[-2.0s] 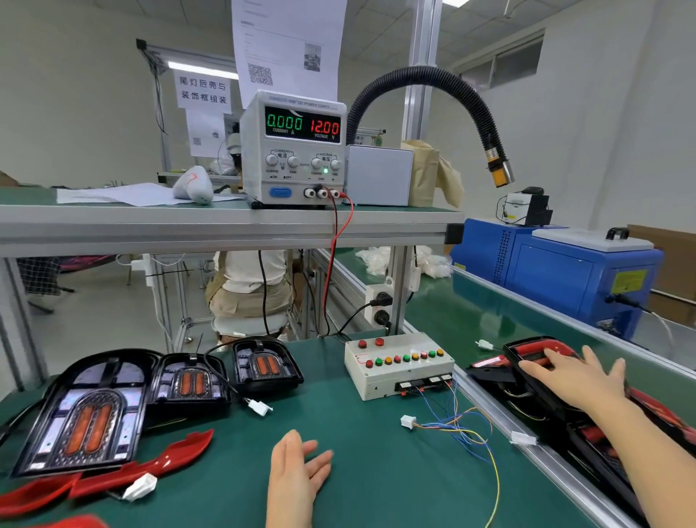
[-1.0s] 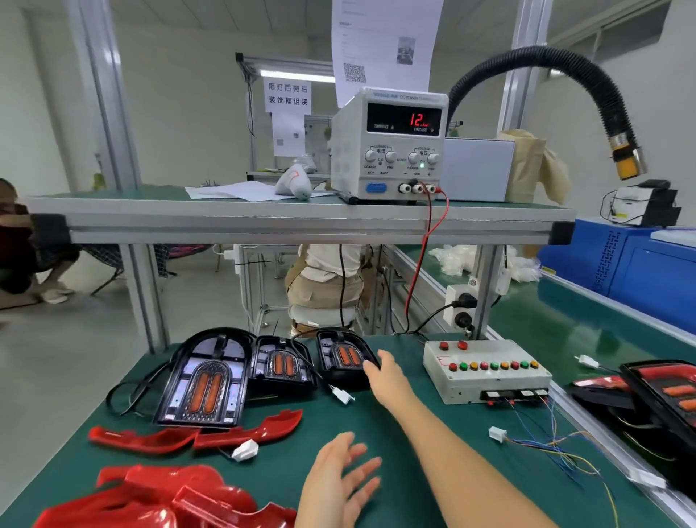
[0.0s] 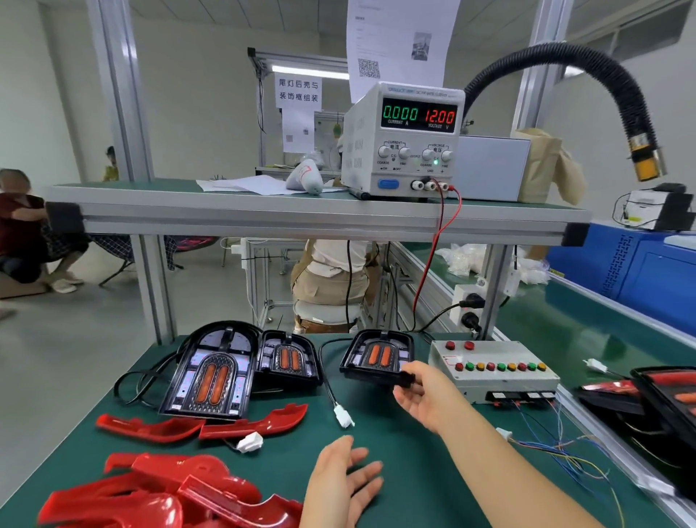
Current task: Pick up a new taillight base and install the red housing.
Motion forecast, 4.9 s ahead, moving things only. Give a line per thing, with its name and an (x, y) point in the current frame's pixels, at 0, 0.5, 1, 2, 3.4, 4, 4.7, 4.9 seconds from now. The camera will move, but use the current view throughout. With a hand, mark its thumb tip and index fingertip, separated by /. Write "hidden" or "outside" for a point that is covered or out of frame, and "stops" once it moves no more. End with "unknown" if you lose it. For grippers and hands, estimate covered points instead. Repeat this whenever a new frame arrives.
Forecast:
black taillight base with cable: (378, 357) (392, 435) (392, 485) (386, 491) (404, 510) (403, 516) (405, 524) (404, 523)
curved red housing piece: (239, 506) (239, 506) (239, 506) (239, 506) (404, 479) (417, 469) stops
left hand: (348, 438)/(356, 442) (332, 415)/(330, 409) (324, 443)/(331, 417) (338, 436)/(335, 422) (391, 469)/(386, 462) (398, 444)/(405, 420) (406, 449)/(407, 427) (396, 433)/(400, 437)
right hand: (397, 370)/(399, 374) (389, 481)/(389, 480) (417, 495)/(404, 520) (441, 478)/(439, 495) (449, 496)/(425, 496) (451, 483)/(420, 483) (443, 466)/(416, 468) (437, 464)/(419, 467)

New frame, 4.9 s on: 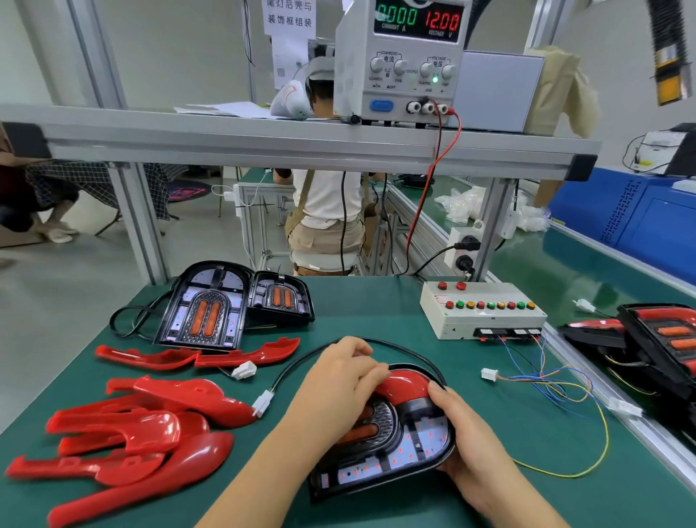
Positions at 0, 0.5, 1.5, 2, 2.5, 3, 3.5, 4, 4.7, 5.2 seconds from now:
curved red housing piece: (397, 386) (385, 386) (388, 387) (389, 388) (388, 388) (390, 390) (390, 390) (387, 388) (373, 394) (374, 394)
curved red housing piece: (130, 427) (130, 427) (130, 427) (130, 427) (130, 427) (130, 427) (130, 427) (130, 427) (156, 432) (156, 419)
left hand: (384, 360)/(387, 364) (368, 354)/(348, 389) (334, 350)/(339, 338) (365, 353)/(348, 381) (361, 356)/(344, 384) (359, 361)/(364, 360) (356, 362)/(357, 352) (362, 352)/(335, 389) (177, 439)/(171, 409) (175, 424)/(165, 420)

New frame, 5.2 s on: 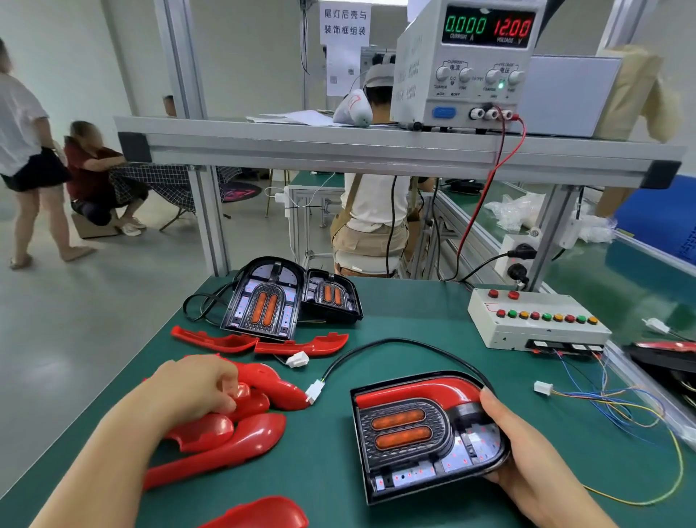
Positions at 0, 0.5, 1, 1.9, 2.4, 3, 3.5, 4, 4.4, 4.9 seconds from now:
black taillight base with cable: (425, 434) (426, 433) (423, 433) (425, 419) (422, 420) (422, 420) (424, 419) (435, 411) stops
curved red housing piece: (424, 392) (423, 391) (424, 389) (419, 389) (417, 388) (417, 389) (416, 388) (431, 375) stops
curved red housing piece: (223, 394) (280, 334) (344, 348) (473, 433) (473, 433) (471, 436) (469, 438) (444, 424) (461, 432) (468, 433)
left hand: (239, 400)/(232, 396) (276, 281)/(289, 299) (364, 346)/(352, 334) (470, 422)/(460, 392) (467, 482)/(458, 448) (455, 474)/(449, 452) (458, 479)/(449, 451) (391, 422)/(367, 383) (437, 456)/(434, 444) (440, 444)/(443, 435)
right hand: (474, 396)/(449, 404) (473, 396)/(450, 405) (479, 400)/(453, 401) (495, 393)/(450, 413) (498, 393)/(451, 414) (483, 398)/(456, 406) (477, 408)/(454, 404) (494, 399)/(467, 396) (502, 390)/(466, 396) (508, 390)/(464, 398)

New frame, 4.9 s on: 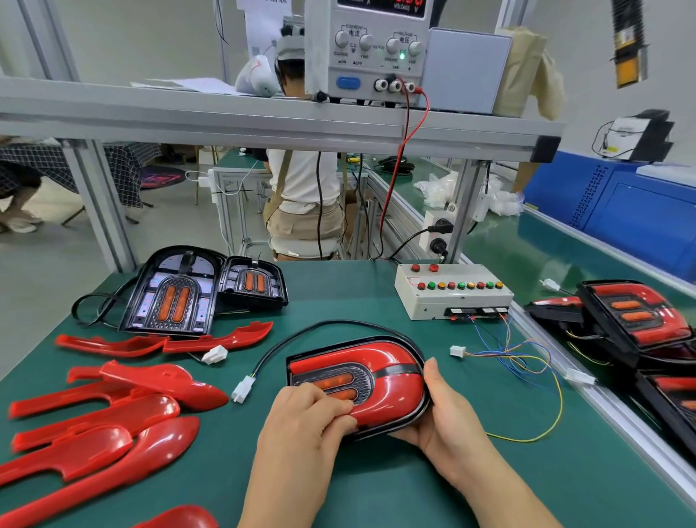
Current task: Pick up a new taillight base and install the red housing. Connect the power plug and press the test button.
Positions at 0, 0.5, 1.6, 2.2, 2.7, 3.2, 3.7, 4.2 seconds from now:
black taillight base with cable: (358, 386) (357, 388) (361, 386) (362, 392) (361, 389) (359, 391) (370, 406) (365, 424)
curved red housing piece: (352, 355) (352, 355) (355, 349) (355, 351) (355, 350) (351, 352) (348, 371) (334, 403)
curved red housing piece: (381, 405) (380, 407) (382, 406) (384, 412) (384, 410) (381, 413) (401, 425) (404, 415)
left hand: (357, 420)/(359, 410) (358, 446)/(358, 428) (342, 421)/(334, 383) (349, 437)/(342, 392) (348, 431)/(340, 389) (334, 409)/(336, 391) (325, 411)/(322, 452) (240, 369)/(290, 358)
right hand: (422, 358)/(385, 371) (413, 360)/(389, 365) (418, 359)/(394, 361) (419, 357)/(395, 362) (420, 358)/(398, 361) (413, 352)/(395, 361) (421, 349)/(404, 361) (383, 335)/(367, 355)

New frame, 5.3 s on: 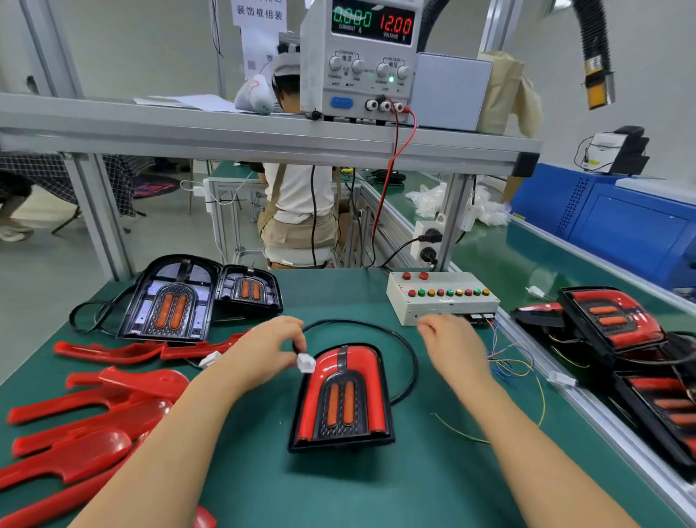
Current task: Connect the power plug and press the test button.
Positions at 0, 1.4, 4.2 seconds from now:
white test plug with colored wires: hidden (439, 359) (479, 393)
left hand: (301, 356)/(303, 351) (419, 346)/(428, 343) (288, 360)/(318, 382)
right hand: (423, 322)/(422, 325) (446, 363)/(444, 366) (430, 314)/(413, 286)

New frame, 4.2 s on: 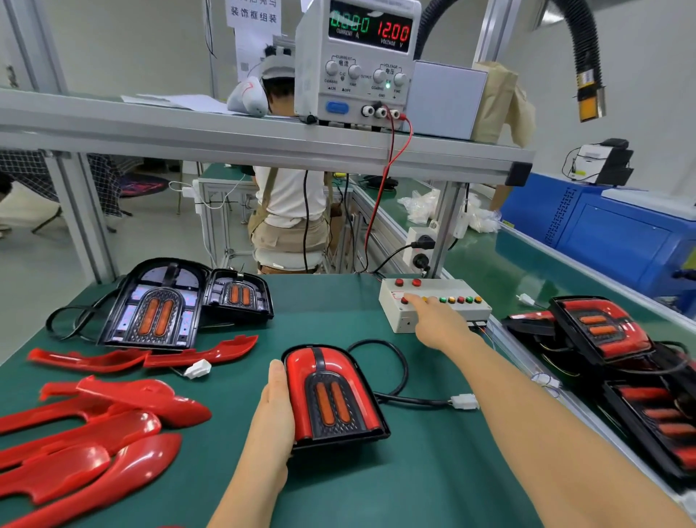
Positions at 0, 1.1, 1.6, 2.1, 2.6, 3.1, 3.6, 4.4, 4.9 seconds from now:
black taillight base with cable: (332, 397) (330, 397) (330, 398) hidden hidden hidden hidden (315, 401) (314, 401)
curved red housing piece: (298, 386) (297, 386) (297, 386) hidden hidden hidden hidden (285, 394) (285, 394)
curved red housing piece: (361, 390) (358, 390) (358, 391) hidden hidden hidden hidden (345, 386) (345, 386)
white test plug with colored wires: (472, 402) (472, 402) (472, 402) (472, 402) (472, 402) (472, 402) (464, 394) (450, 379) (447, 384)
left hand: (279, 369)/(309, 391) (273, 358)/(301, 375) (277, 357)/(306, 378) unknown
right hand: (423, 321)/(406, 292) (443, 321)/(424, 289) (441, 321)/(425, 289) unknown

